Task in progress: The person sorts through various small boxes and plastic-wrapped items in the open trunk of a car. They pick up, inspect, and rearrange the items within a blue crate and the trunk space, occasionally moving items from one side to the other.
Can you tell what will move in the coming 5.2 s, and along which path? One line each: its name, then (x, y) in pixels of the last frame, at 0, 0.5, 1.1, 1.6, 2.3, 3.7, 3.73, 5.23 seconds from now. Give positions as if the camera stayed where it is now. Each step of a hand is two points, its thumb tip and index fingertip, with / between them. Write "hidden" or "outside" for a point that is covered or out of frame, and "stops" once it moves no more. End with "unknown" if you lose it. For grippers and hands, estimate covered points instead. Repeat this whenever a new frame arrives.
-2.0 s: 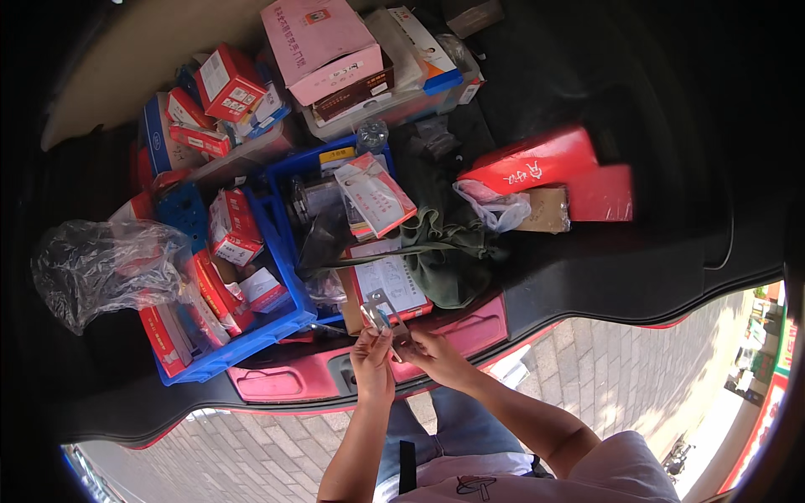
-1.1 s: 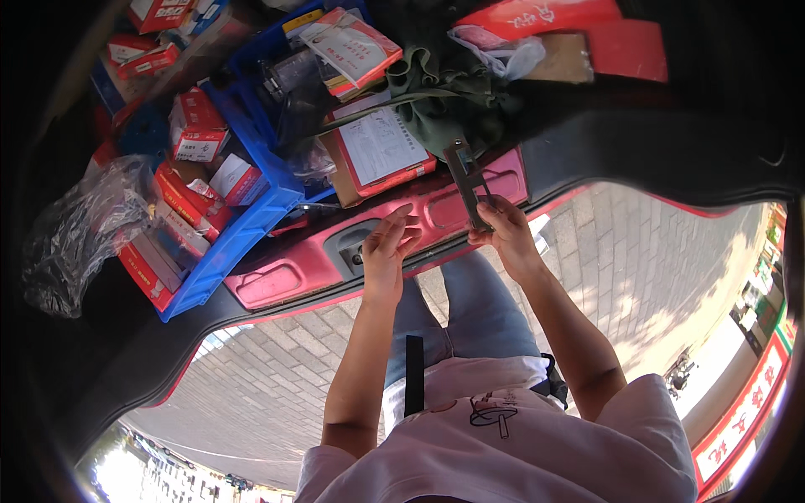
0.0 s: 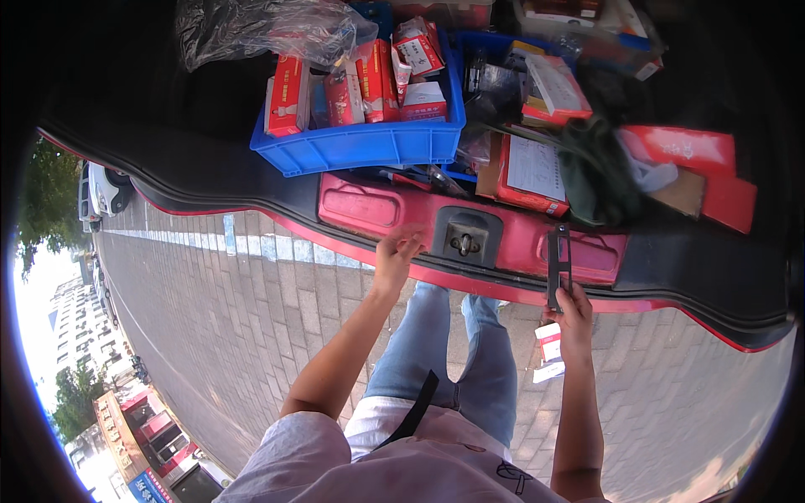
dark metal lock plate: (558, 267) (541, 171) (530, 164) (517, 157) stops
large clear plastic bag: (270, 31) (270, 31) outside (713, 239) (562, 84) (501, 119) (503, 111) (513, 229)
plastic-wrapped metal lock part: hidden hidden hidden hidden hidden (531, 62) (553, 59) hidden
left hand: (418, 235)/(422, 227) (259, 59)/(253, 76) (526, 35)/(537, 15) (509, 237)/(527, 210) (447, 205)/(452, 178) (500, 153)/(514, 154) (500, 143)/(515, 145) (504, 342)/(503, 365)
right hand: (562, 289)/(556, 283) (541, 186)/(549, 185) (440, 90)/(472, 66) (658, 256)/(647, 244) (534, 105)/(537, 115) (531, 28)/(518, 41) (539, 27)/(525, 41) (483, 120)/(488, 109)

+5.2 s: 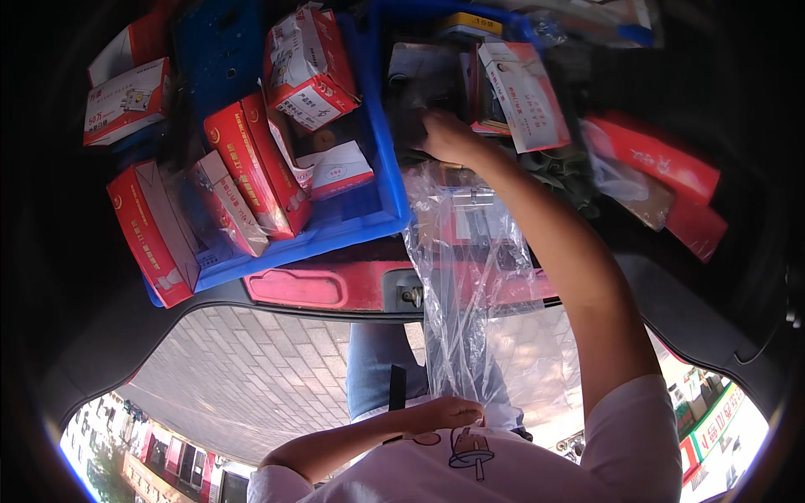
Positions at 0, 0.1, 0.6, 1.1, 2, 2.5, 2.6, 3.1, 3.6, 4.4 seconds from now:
large clear plastic bag: (468, 289) (467, 295) (476, 286) (448, 187) (490, 182) stops
slim red lock box with keys: outside outside outside outside outside outside hidden (227, 23) (285, 293) (322, 354)
red carton with gold lettering: (152, 233) (152, 233) (152, 233) (152, 233) (152, 233) (197, 216) (206, 218) (199, 211) (215, 215) (215, 215)
left hand: (482, 416)/(483, 424) (484, 420)/(488, 425) (509, 433)/(498, 438) (469, 352)/(473, 333) (191, 194)/(142, 169) (193, 198)/(152, 171) (196, 198)/(153, 170) (128, 197)/(97, 161) (212, 274)/(241, 254) (304, 342)/(326, 328)
right hand: (411, 144)/(414, 119) (398, 167)/(399, 142) (494, 261)/(493, 232) (462, 158)/(459, 148) outside outside outside (251, 108)/(269, 78) (313, 296)/(332, 252) (342, 358)/(333, 335)

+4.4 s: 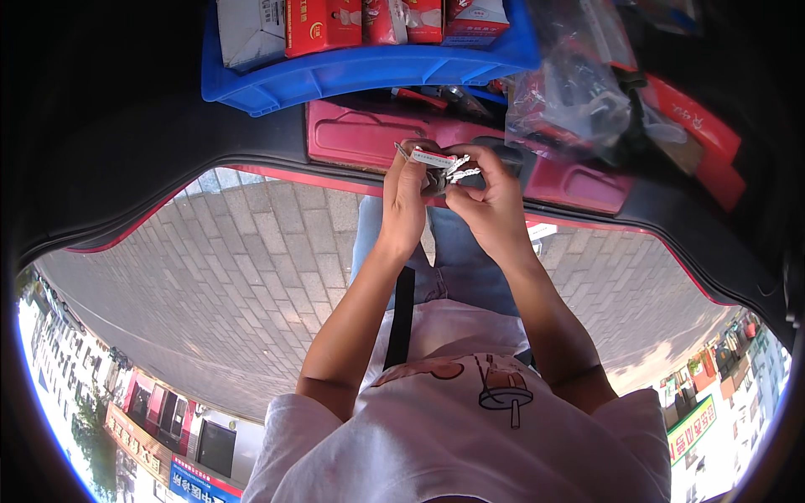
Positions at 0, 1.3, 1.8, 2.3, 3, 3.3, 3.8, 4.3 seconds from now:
slim red lock box with keys: (434, 170) (471, 175) (464, 178) (469, 170) (489, 156) (492, 157) (476, 128) (476, 141)
left hand: (412, 154)/(438, 148) (468, 192)/(473, 165) (500, 221)/(482, 154) (513, 206)/(498, 166) (501, 146)/(492, 155) (496, 144)/(489, 150) (464, 147)/(461, 114) (476, 175)/(440, 121)
right hand: (450, 187)/(449, 153) (499, 170)/(510, 159) (508, 135)/(517, 139) (498, 156)/(509, 154) (515, 196)/(508, 171) (530, 195)/(520, 178) (481, 142)/(490, 145) (489, 152)/(496, 157)

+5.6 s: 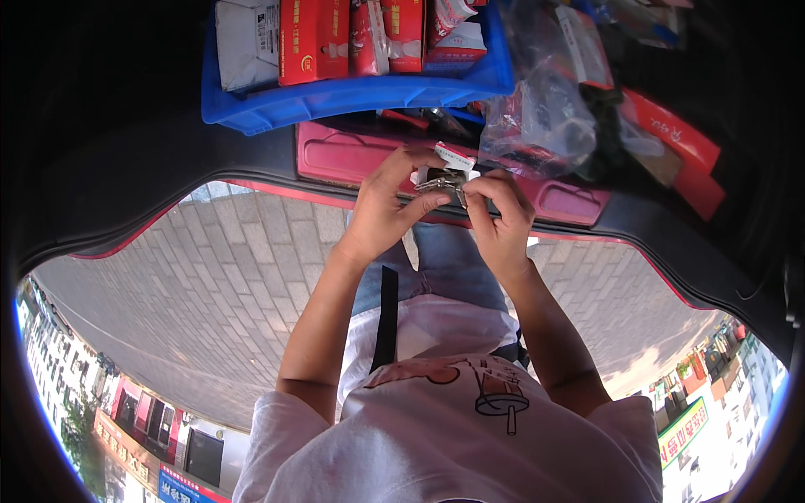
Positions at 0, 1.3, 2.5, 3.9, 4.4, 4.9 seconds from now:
slim red lock box with keys: (447, 170) (468, 169) hidden (568, 10) (597, 44) (588, 67)
left hand: (446, 199)/(439, 164) (455, 175)/(459, 172) unknown
right hand: (471, 186)/(470, 180) (460, 183)/(469, 158) unknown

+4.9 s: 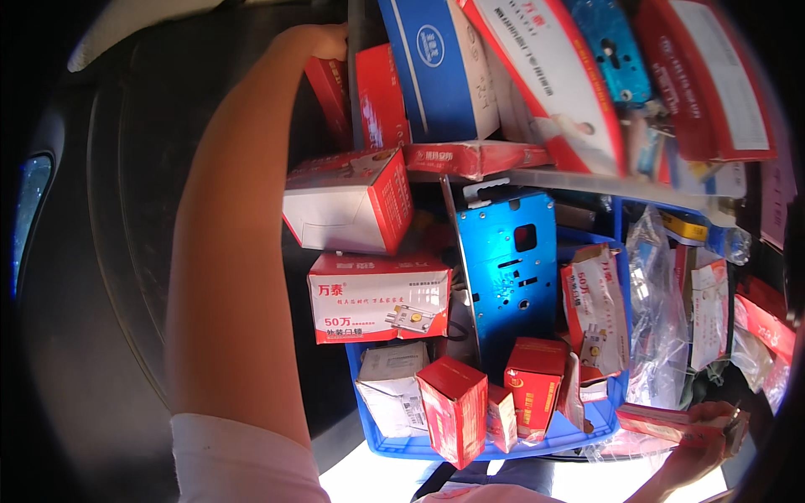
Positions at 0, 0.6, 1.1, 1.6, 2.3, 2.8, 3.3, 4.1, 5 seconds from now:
slim red lock box with keys: (677, 425) (680, 450) (669, 489) outside outside outside outside outside outside
large flat red box with portrait and gold lettering: (330, 98) (333, 100) (326, 112) (236, 107) outside (581, 472) outside outside (609, 494)
left hand: (341, 60)/(349, 38) (322, 115)/(340, 66) (297, 139)/(334, 86) (189, 132)/(223, 68) outside/(468, 489) (526, 472)/(510, 489) outside outside (604, 461)/(628, 440)
right hand: (715, 430)/(724, 405) (712, 462)/(727, 443) outside/(717, 477) unknown

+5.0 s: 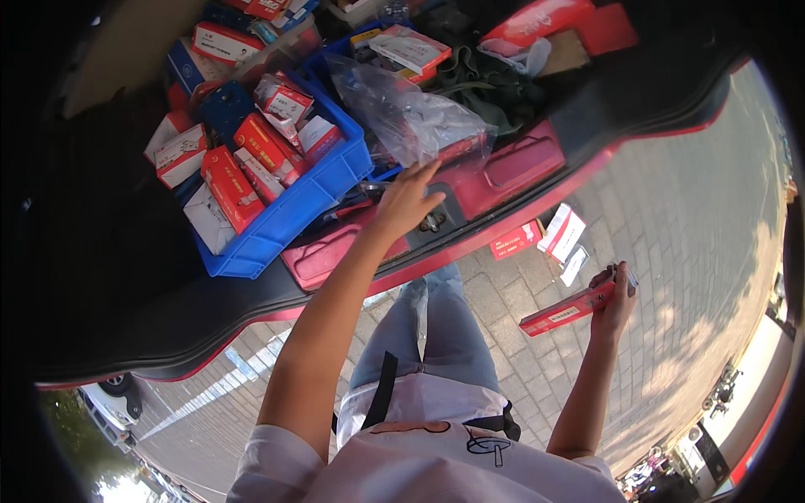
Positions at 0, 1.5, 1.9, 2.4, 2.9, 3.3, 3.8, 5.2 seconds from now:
slim red lock box with keys: (572, 308) (232, 82) (145, 59) (164, 71) (159, 64) stops
dark red lock box with white label: outside outside outside outside outside outside outside (319, 27)
left hand: (441, 197)/(435, 158) (233, 150)/(226, 135) (147, 134)/(142, 132) (161, 121)/(156, 113) (156, 128)/(151, 116) stops
right hand: (625, 263)/(610, 269) (249, 48)/(258, 20) (130, 38)/(135, 27) (150, 64)/(151, 53) (201, 51)/(197, 40) (225, 30)/(228, 1) (222, 38)/(239, 2) (347, 18)/(316, 33)

